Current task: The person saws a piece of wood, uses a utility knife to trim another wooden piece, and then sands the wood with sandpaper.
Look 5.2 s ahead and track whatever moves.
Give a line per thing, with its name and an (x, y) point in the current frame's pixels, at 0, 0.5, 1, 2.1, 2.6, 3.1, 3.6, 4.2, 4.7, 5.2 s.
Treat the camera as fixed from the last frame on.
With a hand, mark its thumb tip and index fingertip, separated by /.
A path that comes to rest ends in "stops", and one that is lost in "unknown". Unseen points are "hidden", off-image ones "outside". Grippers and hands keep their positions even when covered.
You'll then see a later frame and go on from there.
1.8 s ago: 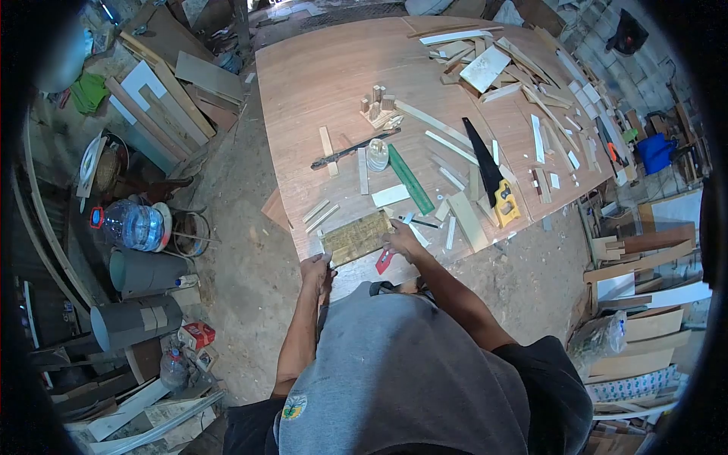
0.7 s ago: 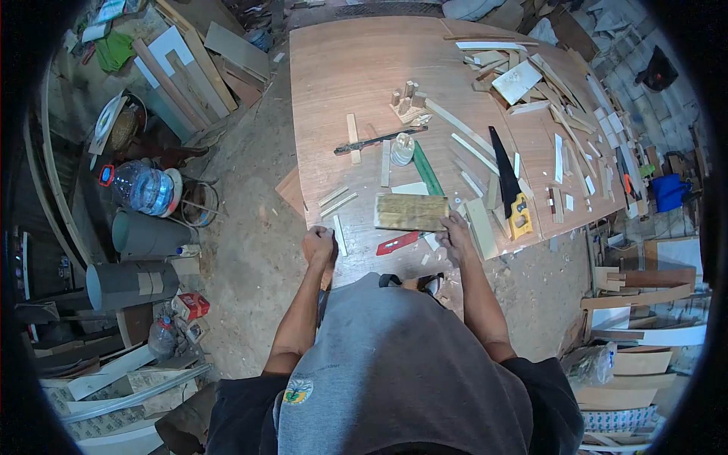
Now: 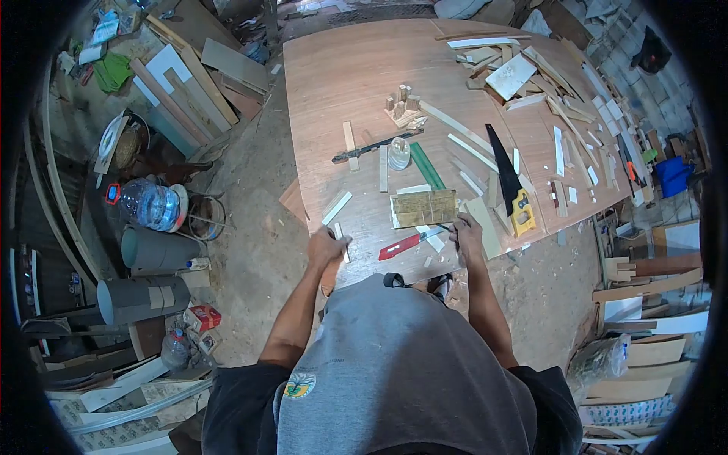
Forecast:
yellowish-brown wooden block: (424, 208) (424, 208) (424, 208) (477, 215) (551, 174) stops
small pale rectangular wood piece: (527, 184) (527, 184) (527, 184) (527, 184) (527, 184) (538, 185) (458, 205) (364, 225) (367, 220) (356, 233)
short thin wood strip: (341, 242) (383, 241) (361, 240) (348, 246) stops
dark pencil: (445, 227) (385, 236) hidden hidden hidden hidden hidden (433, 223) (433, 211) (438, 217)
left hand: (339, 238)/(330, 236) (383, 240)/(378, 241) (360, 233)/(358, 235) (437, 204)/(439, 208) (464, 239)/(462, 225) (456, 241)/(456, 226) (458, 202)/(453, 187) (360, 227)/(350, 219) (363, 224)/(355, 204) (329, 210)/(375, 203)
right hand: (455, 220)/(457, 214) (392, 256)/(394, 239) (432, 231)/(439, 215) (471, 226)/(480, 199) (546, 175)/(554, 162) (541, 194)/(545, 182) (468, 223)/(472, 201) (414, 245)/(415, 231) (428, 229)/(426, 217) (387, 226)/(384, 207)

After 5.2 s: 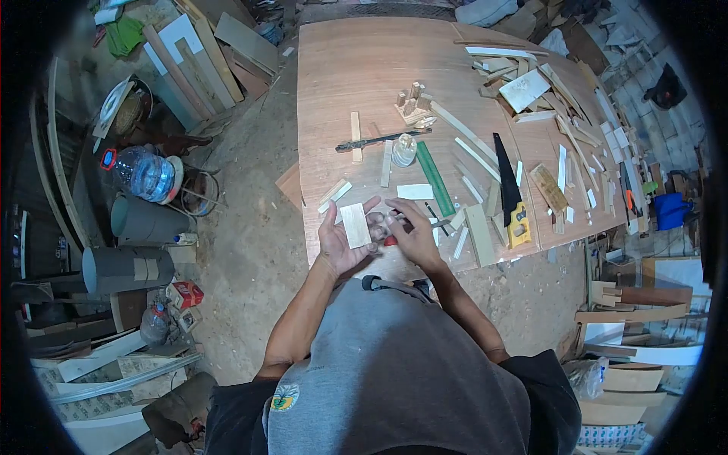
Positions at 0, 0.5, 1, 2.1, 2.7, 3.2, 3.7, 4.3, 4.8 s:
small pale rectangular wood piece: (355, 225) (345, 232) (356, 230) (492, 209) (457, 221) (461, 222) (454, 215) (450, 201) (456, 225)
stick wrapped in reddish sandpaper: hidden hidden hidden hidden (480, 204) (487, 198) (483, 205) (460, 223) (480, 208)
left hand: (330, 199)/(378, 197) (335, 215)/(349, 213) (349, 214)/(363, 217) (497, 199)/(494, 193) (467, 214)/(466, 201) (463, 210)/(465, 197) (456, 208)/(457, 194) (460, 208)/(457, 189) (454, 227)/(459, 208)
right hand: (388, 222)/(387, 202) (458, 255)/(467, 245) (500, 237)/(515, 232) (556, 228)/(562, 228) (480, 213)/(487, 202) (487, 208)/(495, 196) (483, 214)/(492, 201) (461, 233)/(472, 217) (474, 216)/(485, 203)

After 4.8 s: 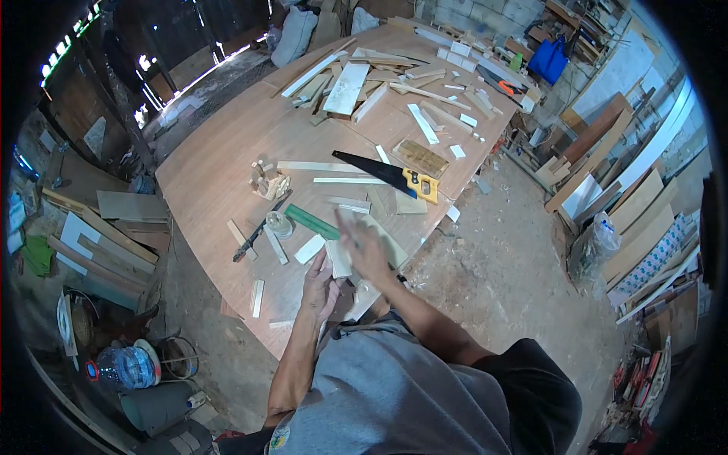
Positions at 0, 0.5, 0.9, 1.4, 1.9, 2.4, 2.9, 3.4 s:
small pale rectangular wood piece: (339, 258) (323, 258) (305, 257) (319, 260) (321, 258) (315, 268) (302, 257) (305, 263)
stick wrapped in reddish sandpaper: (345, 231) (332, 222) (330, 222) (318, 223) (325, 202) (307, 224) (321, 214) (320, 239)
left hand: (333, 263)/(330, 244) (314, 266)/(312, 245) (294, 264)/(295, 240) (320, 261)/(323, 249) (319, 256)/(321, 242) (314, 262)/(321, 256) (308, 258)/(305, 248) (308, 258)/(305, 251)
right hand: (344, 241)/(347, 223) (332, 235)/(336, 215) (334, 230)/(337, 211) (321, 231)/(324, 212) (328, 209)/(331, 194) (311, 227)/(312, 214) (321, 215)/(319, 206) (328, 243)/(321, 228)

